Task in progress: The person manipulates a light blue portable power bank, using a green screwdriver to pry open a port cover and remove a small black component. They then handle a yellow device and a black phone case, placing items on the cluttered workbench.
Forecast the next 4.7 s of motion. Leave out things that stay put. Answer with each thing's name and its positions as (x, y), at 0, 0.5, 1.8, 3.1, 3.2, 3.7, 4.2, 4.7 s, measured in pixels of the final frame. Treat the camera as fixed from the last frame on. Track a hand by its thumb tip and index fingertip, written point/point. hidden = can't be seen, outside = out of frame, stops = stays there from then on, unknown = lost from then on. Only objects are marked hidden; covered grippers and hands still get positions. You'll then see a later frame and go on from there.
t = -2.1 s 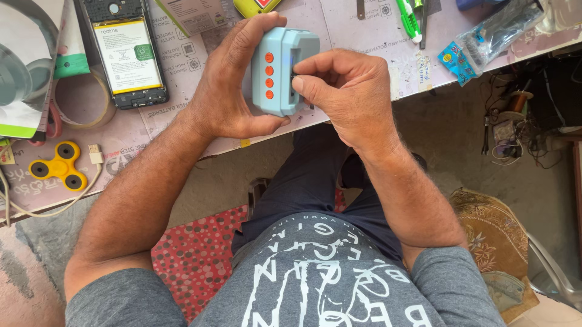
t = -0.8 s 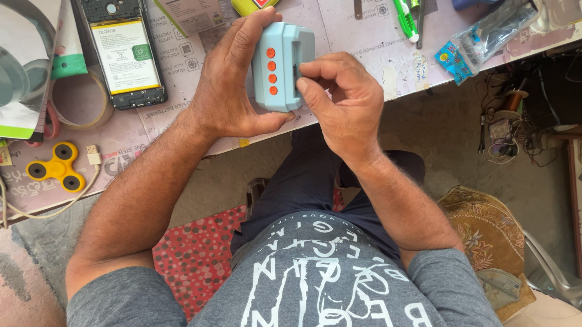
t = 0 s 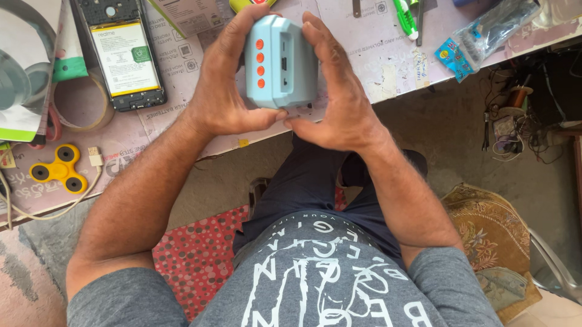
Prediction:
light blue device with orange buttons: (280, 62) (281, 53) stops
left hand: (285, 110)/(262, 12) (251, 65)/outside (249, 57)/outside (246, 52)/(264, 0) (246, 52)/outside (245, 53)/outside (249, 54)/outside (252, 51)/outside
right hand: (289, 114)/(314, 35) (274, 88)/(309, 21) (277, 85)/(305, 33) (278, 83)/(308, 27) (279, 84)/(307, 26) (277, 86)/(308, 30) (277, 86)/(304, 30) (273, 82)/(303, 33)

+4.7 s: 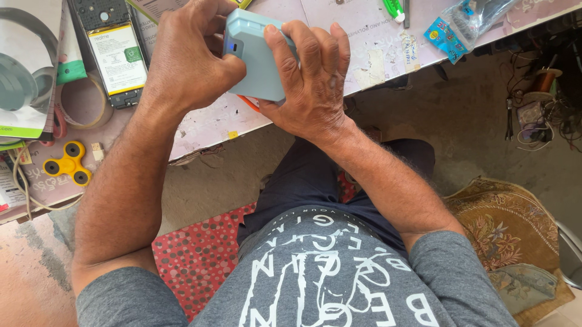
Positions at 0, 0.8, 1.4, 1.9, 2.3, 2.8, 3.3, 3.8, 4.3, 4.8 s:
left hand: (231, 59)/(231, 8) (217, 53)/(236, 5) (223, 55)/(232, 13) (226, 61)/(231, 11) (226, 62)/(230, 7) (234, 56)/(239, 2) (224, 56)/(236, 6) (220, 62)/(233, 13) (237, 68)/(230, 14) (224, 70)/(230, 20)
right hand: (258, 86)/(274, 36) (253, 90)/(278, 26) (262, 96)/(282, 29) (260, 91)/(281, 31) (256, 93)/(279, 31) (263, 85)/(277, 36) (256, 89)/(282, 30) (266, 99)/(285, 21) (257, 105)/(281, 28) (251, 100)/(273, 37)

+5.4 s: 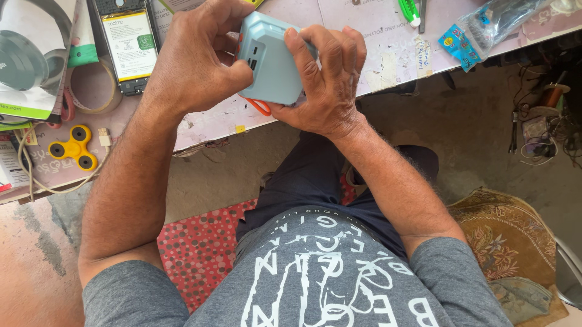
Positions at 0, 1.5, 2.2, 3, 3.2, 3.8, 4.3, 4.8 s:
light blue device with orange buttons: (272, 58) (273, 61) (270, 60) (274, 55) (273, 57) (273, 50) (279, 62) (284, 52)
metal tweezers: (423, 15) (423, 15) (423, 15) (423, 15) (423, 15) (423, 15) (423, 15) (392, 21)
left hand: (238, 65)/(249, 12) (239, 62)/(257, 21) (237, 62)/(255, 19) (247, 52)/(250, 10) (242, 53)/(249, 14) (269, 82)/outside (273, 82)/(261, 25) (282, 76)/(261, 22)
right hand: (262, 101)/(290, 35) (274, 97)/(292, 39) (270, 100)/(286, 41) (262, 96)/(293, 28) (259, 95)/(296, 27) (266, 98)/(305, 17) outside outside

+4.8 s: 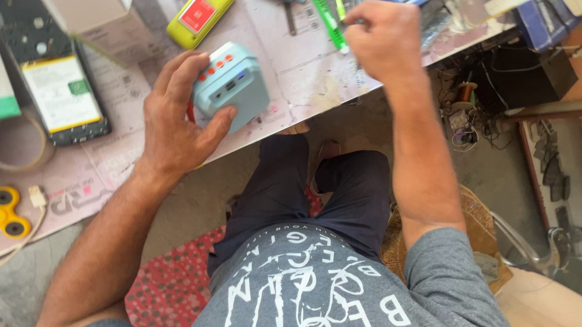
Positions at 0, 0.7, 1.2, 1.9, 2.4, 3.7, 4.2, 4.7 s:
light blue device with orange buttons: (229, 86) (222, 108) (226, 110) (226, 102) (225, 106) (228, 107) (233, 108) (243, 102)
metal tweezers: (323, 56) (286, 64) (309, 62) (330, 65) (333, 51) stops
left hand: (230, 107)/(203, 60) (205, 100)/(198, 78) (211, 96)/(205, 82) (206, 82)/(201, 76) (205, 85)/(205, 75) (201, 82)/(204, 72) (209, 82)/(213, 74) (225, 80)/(224, 72)
right hand: (358, 24)/(349, 11) (294, 64)/(288, 51) (300, 73)/(307, 52) (315, 74)/(342, 26) (349, 36)/(359, 20) unknown

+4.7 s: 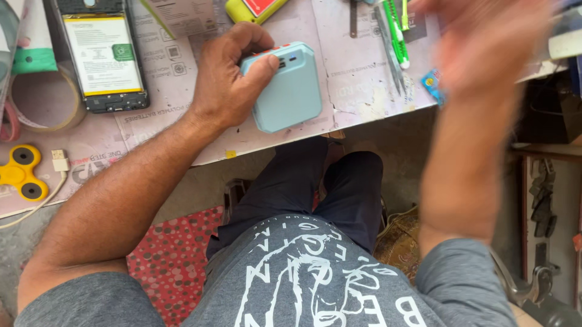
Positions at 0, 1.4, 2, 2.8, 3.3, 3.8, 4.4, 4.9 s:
green screwdriver: hidden (338, 78) (331, 82) (329, 86) (329, 81) (334, 82) stops
left hand: (272, 59)/(269, 49) (274, 69)/(271, 54) (274, 67)/(270, 54) (275, 70)/(271, 57) (275, 68)/(270, 57) (276, 72)/(271, 59) stops
right hand: (404, 14)/outside (317, 75)/(330, 62) (311, 78)/(326, 68) (309, 80)/(321, 72) (308, 79)/(322, 66) (310, 81)/(326, 66) stops

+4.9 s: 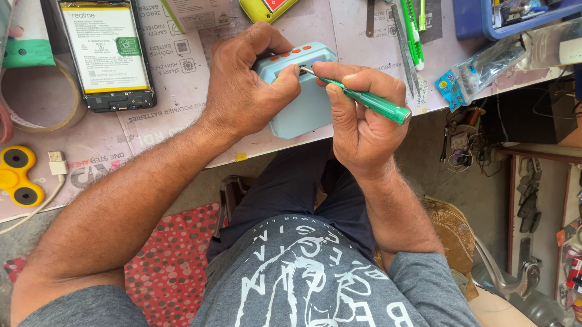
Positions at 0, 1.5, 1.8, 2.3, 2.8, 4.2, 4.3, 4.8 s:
light blue device with orange buttons: (297, 90) (303, 93) (301, 76) (319, 65) (331, 61) (341, 48) (351, 43) (354, 64)
green screwdriver: (360, 94) (394, 107) (384, 53) (389, 43) stops
left hand: (290, 73)/(286, 57) (292, 80)/(285, 57) (297, 80)/(279, 49) (318, 89)/(302, 46) (288, 85)/(307, 18) (297, 57)/outside (299, 54)/outside (295, 50)/(305, 2)
right hand: (331, 87)/(351, 74) (374, 102)/(396, 88) (377, 74)/(395, 56) (296, 135)/(366, 54) (337, 106)/(367, 25) (326, 89)/(405, 23) (339, 85)/(416, 10) (395, 110)/(435, 8)

